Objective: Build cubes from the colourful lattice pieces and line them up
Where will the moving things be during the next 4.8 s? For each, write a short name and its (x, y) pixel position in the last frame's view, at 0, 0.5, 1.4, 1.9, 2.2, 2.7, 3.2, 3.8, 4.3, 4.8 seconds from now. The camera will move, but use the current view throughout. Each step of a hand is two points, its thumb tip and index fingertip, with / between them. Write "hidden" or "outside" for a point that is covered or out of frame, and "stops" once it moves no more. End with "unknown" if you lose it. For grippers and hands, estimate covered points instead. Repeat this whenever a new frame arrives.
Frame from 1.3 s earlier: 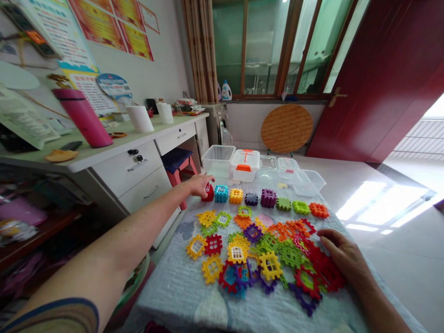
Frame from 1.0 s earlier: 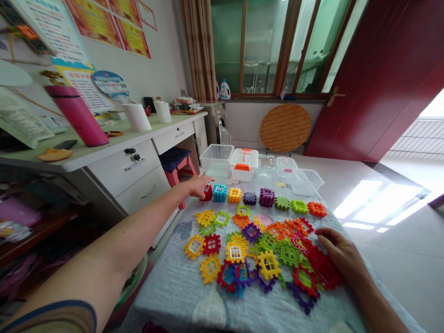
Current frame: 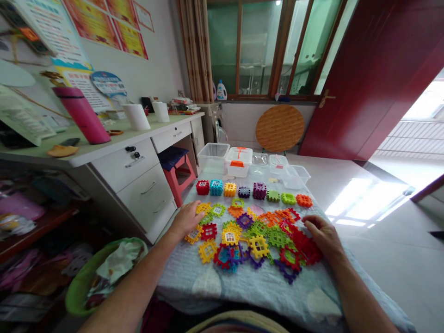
yellow lattice piece with white window: (230, 237) (230, 237) (230, 237) (230, 237) (230, 237) (230, 237) (232, 234) (226, 218) stops
yellow lattice frame piece: (208, 251) (208, 251) (210, 258) (209, 238) (212, 230) hidden hidden hidden hidden hidden
left hand: (202, 212)/(202, 204) (211, 213)/(210, 199) (212, 268)/(214, 226) (209, 247)/(211, 242) (206, 228)/(211, 228) (231, 242)/(228, 225) (222, 239)/(231, 238) (219, 214)/(220, 211) (228, 232)/(224, 216) (233, 225)/(227, 215)

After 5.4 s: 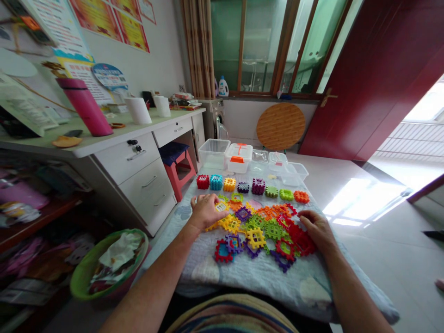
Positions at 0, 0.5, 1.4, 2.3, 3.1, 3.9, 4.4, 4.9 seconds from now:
yellow lattice piece with white window: (223, 208) (224, 216) (240, 214) (238, 213) (241, 213) (238, 201) (231, 180) (229, 181)
left hand: (227, 212)/(218, 205) (229, 223)/(222, 215) (244, 222)/(241, 203) (213, 199)/(214, 197) stops
right hand: (301, 218)/(298, 216) (301, 217)/(298, 216) (309, 213)/(307, 211) (238, 221)/(236, 208) (242, 221)/(240, 207) (240, 209)/(237, 197) (231, 185)/(232, 176) (230, 188)/(230, 178)

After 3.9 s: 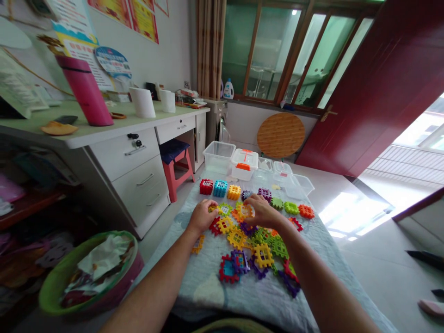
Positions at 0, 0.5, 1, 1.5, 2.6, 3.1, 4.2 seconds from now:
yellow lattice piece with white window: (245, 212) (237, 188) stops
orange lattice piece: (240, 216) (240, 216) (240, 216) (240, 216) (240, 216) (242, 216) (249, 207)
left hand: (216, 210)/(218, 207) (216, 210)/(218, 207) (216, 211)/(218, 207) (216, 209)/(218, 205) (221, 212)/(224, 208) (219, 208)/(222, 206) (223, 216)/(224, 216)
right hand: (246, 221)/(243, 207) (236, 193)/(237, 183) (234, 196)/(234, 185) (255, 205)/(252, 197) (257, 216)/(250, 212) (242, 219)/(236, 215) (254, 206)/(251, 207)

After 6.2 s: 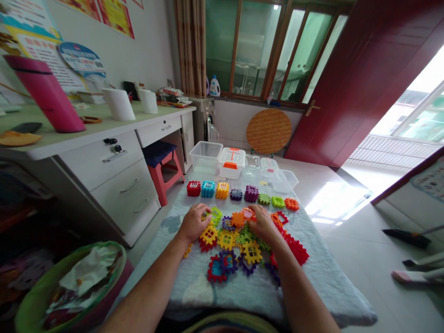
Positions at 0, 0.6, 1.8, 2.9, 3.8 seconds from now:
orange lattice piece: (239, 219) (238, 217) (250, 208) (290, 202) (294, 203)
right hand: (252, 221)/(246, 209) (247, 223)/(239, 207) (253, 218)/(245, 199) (291, 211)/(285, 194) (270, 220)/(265, 217)

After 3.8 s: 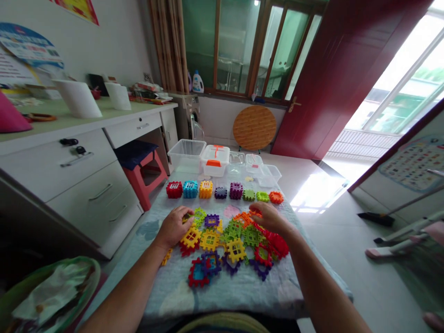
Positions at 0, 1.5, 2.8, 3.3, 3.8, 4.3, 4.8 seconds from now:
orange lattice piece: (242, 218) (242, 218) (236, 215) (246, 214) (250, 221) (284, 215) (281, 232)
right hand: (254, 216)/(250, 213) (269, 225)/(266, 225) (239, 216)/(233, 211) (250, 212)/(247, 211) (252, 231)/(252, 226) (277, 217)/(280, 206) (282, 240)/(275, 221)

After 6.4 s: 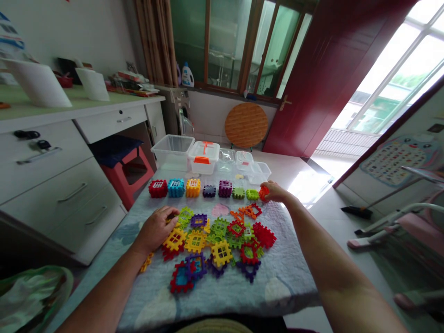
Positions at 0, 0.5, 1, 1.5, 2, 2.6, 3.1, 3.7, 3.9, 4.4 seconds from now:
right hand: (267, 200)/(261, 188) (267, 200)/(261, 191) (252, 216)/(249, 206) (246, 228)/(242, 216) (265, 216)/(263, 225) (271, 216)/(270, 211) (271, 219)/(272, 210) (237, 249)/(237, 226) (236, 250)/(236, 230) (238, 230)/(238, 212)

